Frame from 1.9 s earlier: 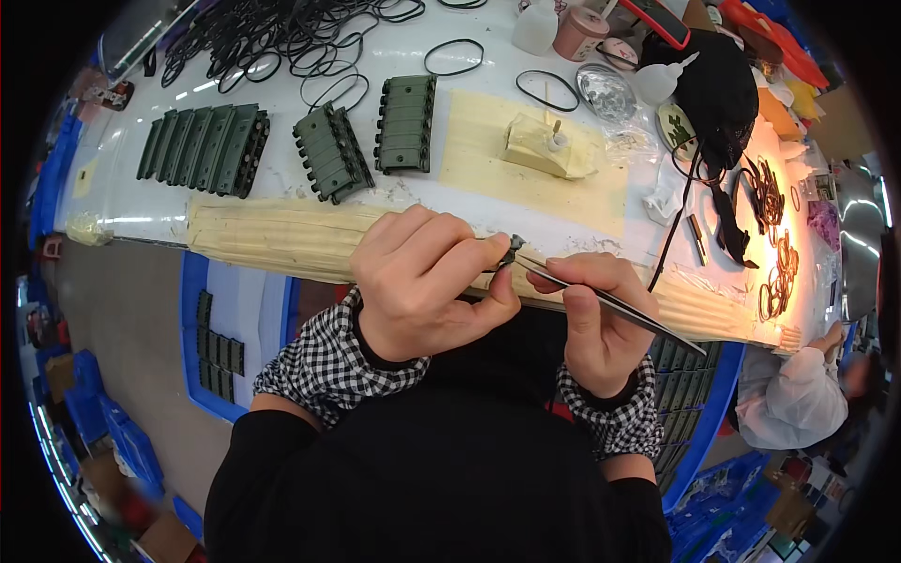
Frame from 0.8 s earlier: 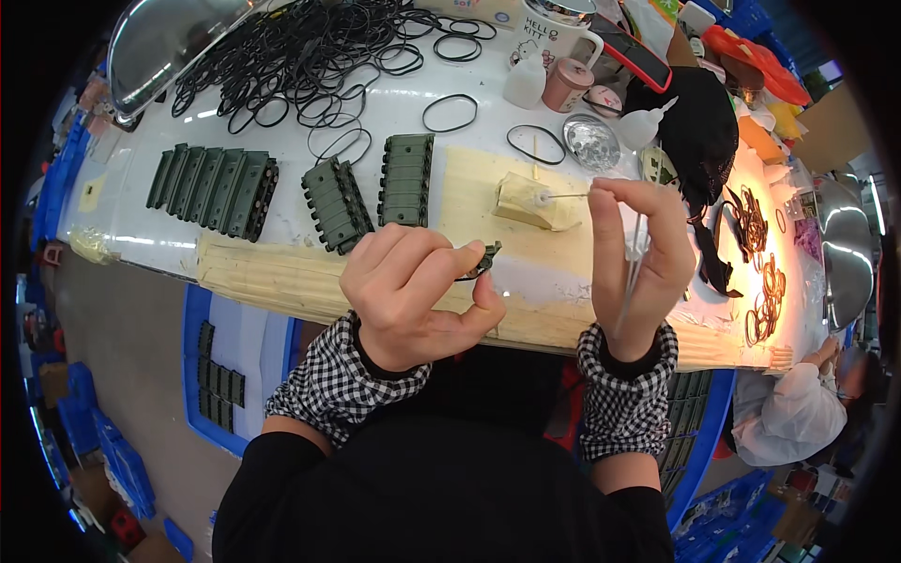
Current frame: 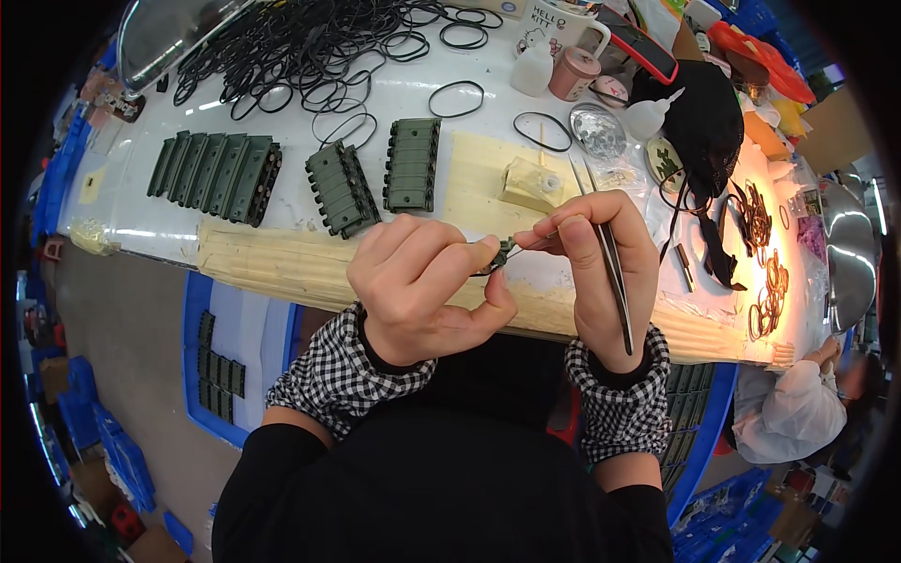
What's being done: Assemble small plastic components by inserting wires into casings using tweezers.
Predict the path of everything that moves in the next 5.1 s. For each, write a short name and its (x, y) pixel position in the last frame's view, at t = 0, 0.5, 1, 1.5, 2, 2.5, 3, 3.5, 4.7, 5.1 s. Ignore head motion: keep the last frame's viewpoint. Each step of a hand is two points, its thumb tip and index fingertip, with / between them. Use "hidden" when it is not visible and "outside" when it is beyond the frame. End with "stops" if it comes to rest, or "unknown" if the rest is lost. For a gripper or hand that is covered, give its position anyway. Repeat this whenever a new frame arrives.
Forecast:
metal tweezers: (610, 256) (611, 246) (597, 242) (618, 270) (615, 278) (643, 261) (635, 252) (607, 271) (610, 293) (609, 289)
green toy tank hull: (496, 258) (496, 260) (475, 257) (501, 281) (498, 278) (496, 276) (494, 249) stops
thin wooden glue pick: (518, 251) (528, 240) (563, 180) (542, 249) (540, 251) (554, 227) (568, 215) (529, 244) hidden hidden
left hand: (472, 272)/(481, 248) (475, 276)/(479, 250) (479, 264)/(473, 246) (478, 251)/(483, 246) unknown
right hand: (565, 217)/(557, 222) (571, 209)/(561, 214) (581, 180)/(592, 175) (571, 242)/(569, 234) (559, 246)/(566, 243) (600, 220)/(602, 215) (590, 211)/(598, 203) (559, 235)/(562, 231) (545, 288)/(553, 261) (543, 278)/(547, 255)

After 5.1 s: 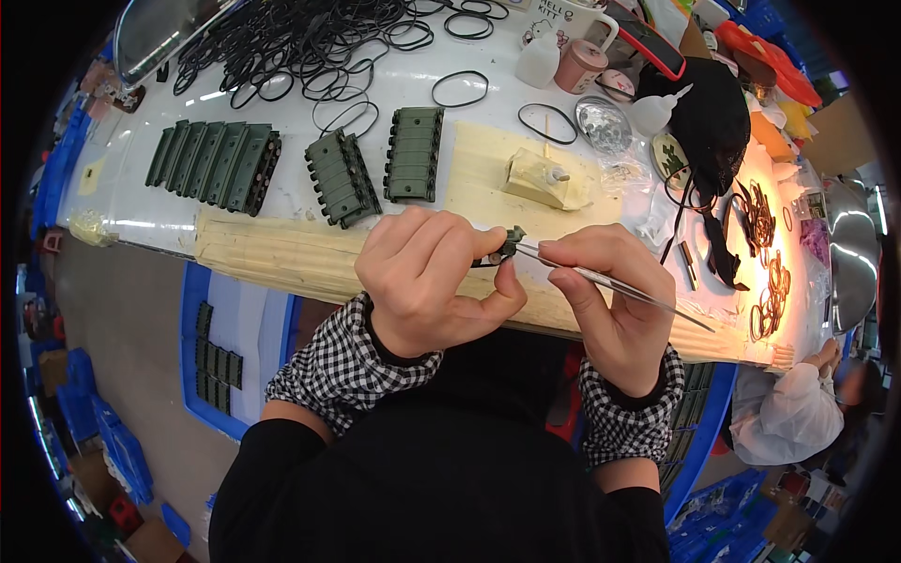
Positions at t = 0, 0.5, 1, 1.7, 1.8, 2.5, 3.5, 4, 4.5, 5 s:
metal tweezers: (614, 284) (617, 283) (616, 272) (647, 281) (664, 276) (592, 291) (592, 286) (588, 282) (605, 280) (595, 263)
green toy tank hull: (501, 246) (506, 257) (505, 255) (502, 256) (503, 257) (514, 274) (519, 275) (512, 273) (520, 284) (520, 284)
left hand: (484, 258)/(486, 239) (492, 269)/(496, 249) (494, 262)/(493, 246) (492, 265)/(492, 247) (492, 268)/(493, 248) (501, 282)/(498, 259) (497, 285)/(499, 262) (497, 287)/(497, 262) (508, 273)/(510, 250) (505, 262)/(506, 252)
right hand: (547, 272)/(552, 248) (546, 274)/(548, 257) (543, 268)/(545, 250) (565, 271)/(568, 247) (577, 262)/(578, 236) (535, 275)/(544, 267) (534, 274)/(546, 271) (529, 278)/(541, 269) (540, 268)/(555, 256) (538, 260)/(551, 252)

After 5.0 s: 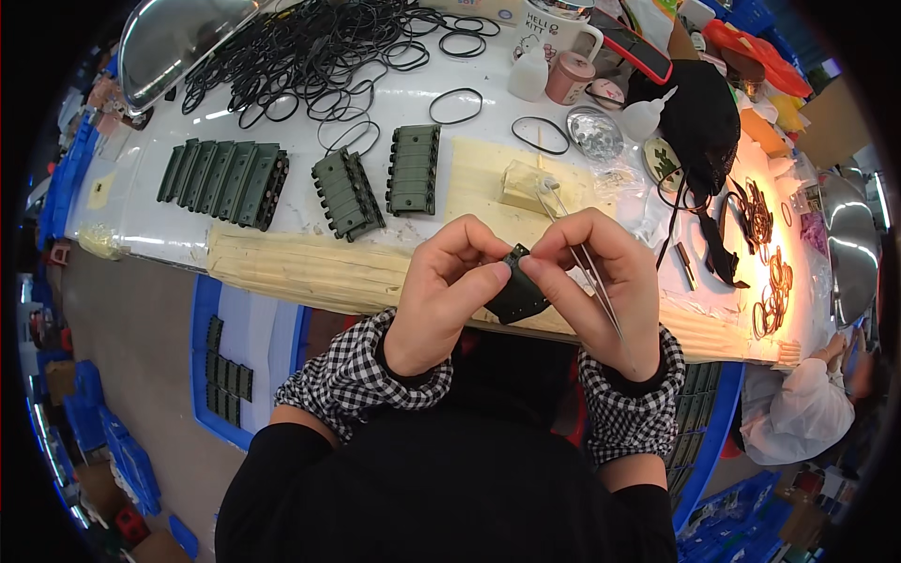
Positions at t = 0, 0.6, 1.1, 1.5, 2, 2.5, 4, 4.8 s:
metal tweezers: (586, 265) (616, 250) (595, 338) (574, 339) (682, 290) (591, 291) (586, 322) (624, 285)
green toy tank hull: (515, 287) (532, 292) (526, 293) (522, 298) (520, 287) (526, 267) (519, 291) (507, 312)
left hand: (501, 267)/(501, 257) (515, 284)/(532, 244) (507, 283)/(528, 243) (506, 289)/(528, 251) (497, 277)/(516, 239) (514, 280)/(521, 239) (506, 281)/(496, 218) (511, 321)/(510, 219)
right hand: (531, 264)/(544, 255) (589, 225)/(571, 205) (551, 314)/(559, 285) (546, 310)/(544, 289) (684, 277)/(650, 249) (559, 283)/(558, 264) (539, 298)/(544, 268) (574, 279)/(581, 264)

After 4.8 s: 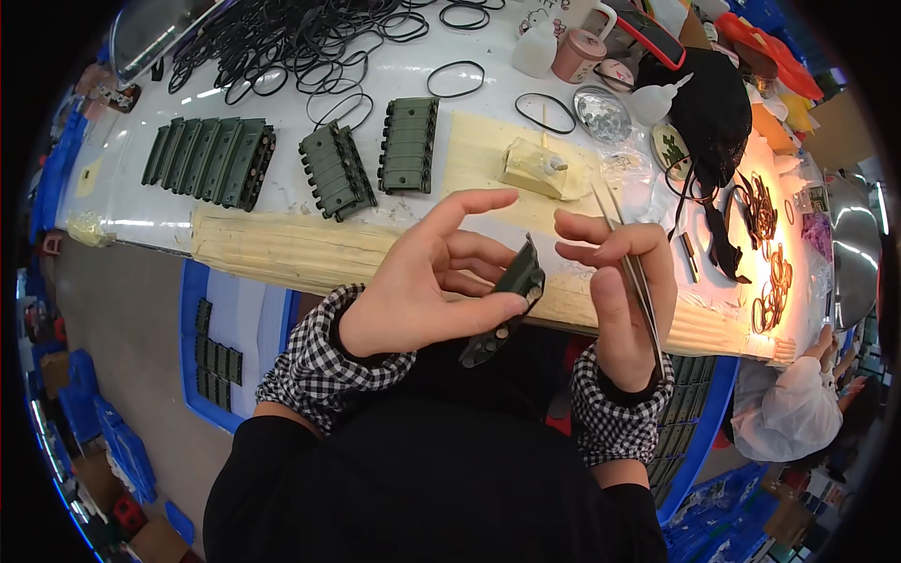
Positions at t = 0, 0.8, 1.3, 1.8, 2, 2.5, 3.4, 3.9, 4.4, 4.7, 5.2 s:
metal tweezers: (635, 279) (574, 303) (552, 318) (491, 274) (508, 268) (526, 264) (531, 292) (511, 289) (661, 310) hidden hidden
green toy tank hull: (507, 301) (281, 200) (315, 196) (366, 189) (390, 189) (390, 158) (163, 153) (147, 156) (159, 150) stops
green toy tank hull: (249, 165) (249, 165) (249, 165) (249, 165) (249, 165) (249, 165) (249, 165) (249, 165) (250, 161) (243, 151) (312, 222)
left hand: (510, 311)/(512, 201) (257, 178)/(312, 145) (291, 183)/(336, 140) (339, 173)/(406, 147) (364, 172)/(437, 151) (399, 217)/(440, 146) (166, 187)/(162, 147) (153, 154)/(153, 144) (320, 149)/(300, 99) (215, 146)/(243, 107) (301, 191)/(342, 149)
right hand: (582, 270)/(589, 254) (522, 283)/(538, 277) (500, 300)/(514, 296) (434, 240)/(457, 249) (455, 226)/(482, 241) (463, 225)/(495, 244) (488, 257)/(507, 261) (468, 260)/(489, 260) (645, 294)/(651, 277) (788, 322)/(781, 316) (777, 284)/(778, 293)

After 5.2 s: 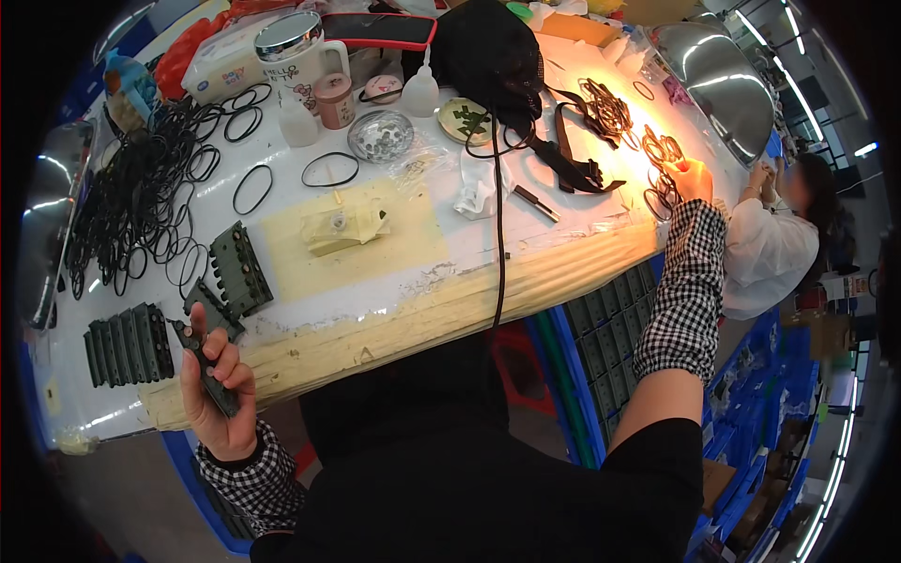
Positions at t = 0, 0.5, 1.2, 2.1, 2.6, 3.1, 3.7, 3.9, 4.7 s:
metal tweezers: hidden hidden (499, 248) (464, 281) (477, 297) (469, 296) (468, 299) stops
green toy tank hull: (210, 366) (228, 370) (346, 320) (318, 329) (337, 334) (346, 350) (349, 355) (351, 358) (362, 369)
black rubber track loop: hidden hidden (410, 299) (387, 323) (391, 317) (389, 322) (388, 326) stops
left hand: (186, 352)/(199, 303) (204, 350)/(229, 290) (370, 323)/(369, 268) (335, 321)/(337, 273) (376, 363)/(354, 300) (379, 369)/(353, 315) (380, 375)/(354, 321) (381, 377)/(356, 325) (383, 379)/(369, 338)
right hand: (668, 162)/(675, 169) (672, 152)/(676, 153) (439, 275)/(435, 279) (398, 300)/(393, 305) (402, 279)/(388, 267) (398, 283)/(384, 272) (396, 287)/(381, 276) (397, 288)/(383, 277) (395, 295)/(379, 283)

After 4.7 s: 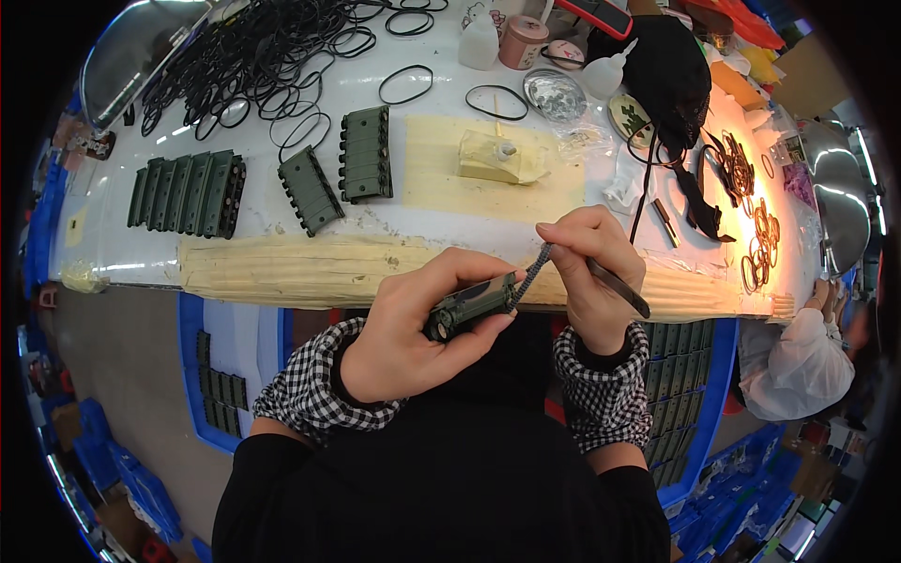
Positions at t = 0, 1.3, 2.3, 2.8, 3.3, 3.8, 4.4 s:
metal tweezers: (615, 284) (548, 258) (525, 307) (504, 330) (538, 313) (564, 288) (565, 317)
green toy tank hull: (472, 305) (454, 271) (451, 268) (439, 260) (449, 260) (450, 255) (449, 249)
black rubber track loop: (531, 276) (467, 263) (441, 244) (441, 255) (454, 253) (483, 239) (482, 242)
left hand: (499, 323)/(511, 275) (452, 236)/(473, 227) (434, 214)/(464, 224) (421, 218)/(458, 228) (427, 226)/(461, 218) (466, 250)/(477, 217) (473, 252)/(477, 224)
right hand: (541, 244)/(539, 226) (489, 251)/(503, 251) (486, 253)/(477, 219) (480, 269)/(473, 236) (487, 260)/(484, 225) (494, 254)/(501, 257) (493, 268)/(493, 273)

